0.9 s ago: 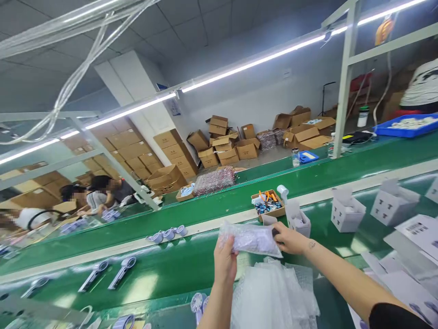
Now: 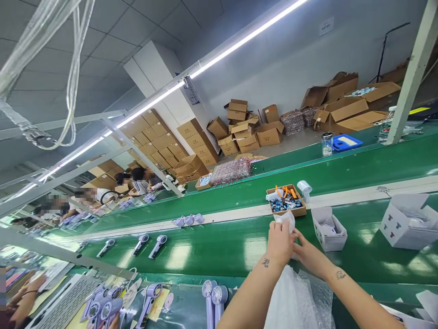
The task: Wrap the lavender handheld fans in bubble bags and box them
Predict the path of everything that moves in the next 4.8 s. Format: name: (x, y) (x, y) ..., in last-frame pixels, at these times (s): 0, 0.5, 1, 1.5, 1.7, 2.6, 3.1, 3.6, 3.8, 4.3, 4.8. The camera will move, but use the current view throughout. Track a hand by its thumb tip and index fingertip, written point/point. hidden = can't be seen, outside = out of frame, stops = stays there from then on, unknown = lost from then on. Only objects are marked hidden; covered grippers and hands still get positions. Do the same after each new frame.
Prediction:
bubble-wrapped lavender fan: (285, 223) (282, 233) (298, 222) stops
white fan box: (289, 239) (281, 237) (299, 232) stops
lavender handheld fan: (209, 300) (209, 300) (207, 304) (249, 328) outside outside outside outside outside outside outside
left hand: (292, 235)/(289, 225) (249, 262)/(252, 259) (218, 312)/(214, 326) outside outside outside outside outside outside outside (245, 301)/(243, 284)
right hand: (294, 251)/(286, 247) (290, 242)/(287, 244) (300, 266)/(299, 262) (257, 315)/(258, 313) (283, 319)/(286, 307) outside outside outside outside outside outside

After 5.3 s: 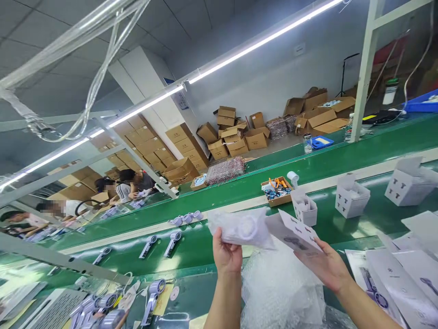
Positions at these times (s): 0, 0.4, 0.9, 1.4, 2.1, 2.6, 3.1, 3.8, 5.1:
lavender handheld fan: (240, 228) (236, 227) (246, 250) (268, 261) (254, 258) (284, 265) (295, 258) (290, 263) (284, 208)
clear bubble bag: (241, 228) (236, 225) (246, 248) (269, 261) (254, 254) (286, 260) (298, 253) (292, 256) (283, 205)
white fan box: (296, 233) (285, 245) (287, 264) (303, 298) (297, 298) (300, 303) (292, 288) (293, 292) (284, 211)
left hand: (220, 226)/(223, 223) (218, 224)/(218, 222) (225, 241)/(226, 241) (244, 241)/(245, 244) (232, 254)/(231, 255) (289, 261)/(276, 255) (289, 290)/(285, 249) (280, 290)/(280, 283) (252, 265)/(254, 269)
right hand: (312, 236)/(304, 230) (308, 260)/(313, 244) (306, 275)/(301, 253) (303, 309)/(283, 266) (292, 306)/(281, 265) (294, 305)/(286, 268) unknown

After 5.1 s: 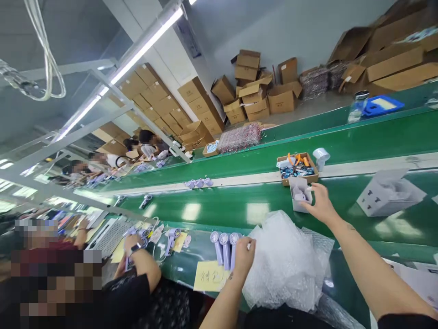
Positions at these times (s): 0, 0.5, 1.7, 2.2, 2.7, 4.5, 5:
lavender handheld fan: (300, 195) (325, 190) stops
clear bubble bag: (300, 192) (326, 188) stops
white fan box: (300, 197) (325, 194) stops
lavender handheld fan: (234, 249) (233, 246) outside outside outside (276, 237) (281, 187)
clear bubble bag: hidden (284, 259) (280, 281) (298, 261) (307, 287) (270, 227) (276, 186)
white fan box: hidden hidden hidden hidden hidden outside (290, 205)
left hand: (254, 242)/(255, 245) (239, 255)/(236, 258) (283, 277)/(280, 278) (283, 296)/(288, 297) (290, 294)/(294, 297) (255, 220)/(253, 217) (269, 189)/(265, 185)
right hand: (303, 202)/(308, 193) (284, 266)/(282, 257) (309, 310)/(303, 298) (307, 305)/(306, 290) (312, 301)/(320, 294) outside (298, 206)/(293, 204)

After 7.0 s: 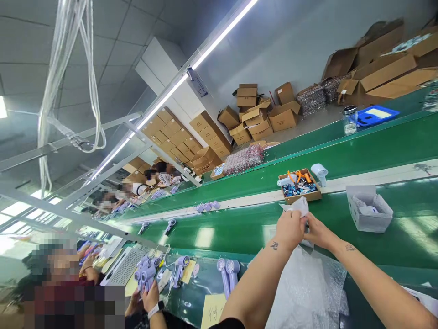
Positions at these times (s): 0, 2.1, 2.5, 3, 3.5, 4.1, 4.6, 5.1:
lavender handheld fan: (297, 214) hidden (327, 207) stops
clear bubble bag: (296, 208) hidden (327, 205) stops
white fan box: (303, 233) hidden (327, 212) stops
lavender handheld fan: (233, 275) (238, 271) (302, 282) (281, 309) outside outside outside outside
clear bubble bag: hidden (270, 258) (271, 253) (270, 272) (266, 270) (290, 292) (306, 312) outside
left hand: (307, 218)/(305, 214) (242, 275)/(244, 289) (269, 269)/(272, 259) (277, 279)/(278, 283) (284, 294)/(290, 295) (294, 326)/(301, 316) outside outside

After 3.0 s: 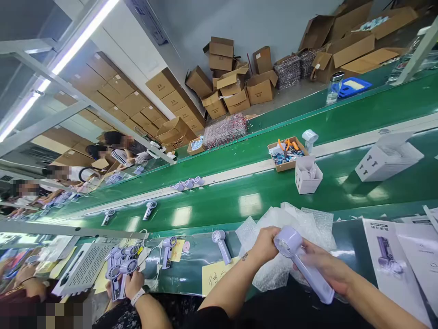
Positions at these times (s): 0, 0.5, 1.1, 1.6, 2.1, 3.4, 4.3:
lavender handheld fan: (304, 263) (347, 295) (372, 316) (369, 310) outside (277, 229) (293, 175)
clear bubble bag: (275, 233) (280, 234) (309, 249) (325, 262) (405, 321) (271, 226) (289, 175)
left hand: (282, 237)/(283, 240) (303, 249)/(305, 248) (314, 273)/(318, 263) (330, 284)/(332, 282) (347, 277)/(346, 274) (251, 218)/(250, 216) (269, 177)/(269, 179)
right hand: (302, 259)/(289, 241) (323, 270)/(311, 241) (334, 276)/(333, 270) (342, 272)/(349, 278) (431, 305)/(404, 293) unknown

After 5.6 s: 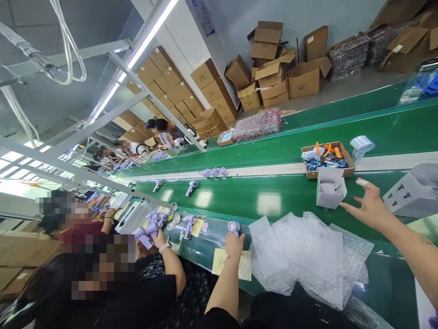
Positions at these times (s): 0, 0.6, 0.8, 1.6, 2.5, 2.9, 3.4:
lavender handheld fan: (234, 234) (308, 255) (319, 268) (327, 303) (336, 301) (360, 315) (365, 298)
clear bubble bag: (268, 249) (268, 249) (268, 251) (277, 267) (324, 270) (364, 307) (378, 305)
left hand: (243, 237)/(235, 235) (277, 260)/(275, 255) (273, 274)/(272, 264) (292, 262)/(295, 266) (325, 287)/(330, 288) (345, 306)/(341, 305) (366, 302)/(360, 301)
right hand: (340, 202)/(351, 184) (299, 248)/(299, 242) (311, 258)/(311, 251) (319, 288)/(308, 272) (330, 278)/(334, 281) outside (420, 303)/(404, 298)

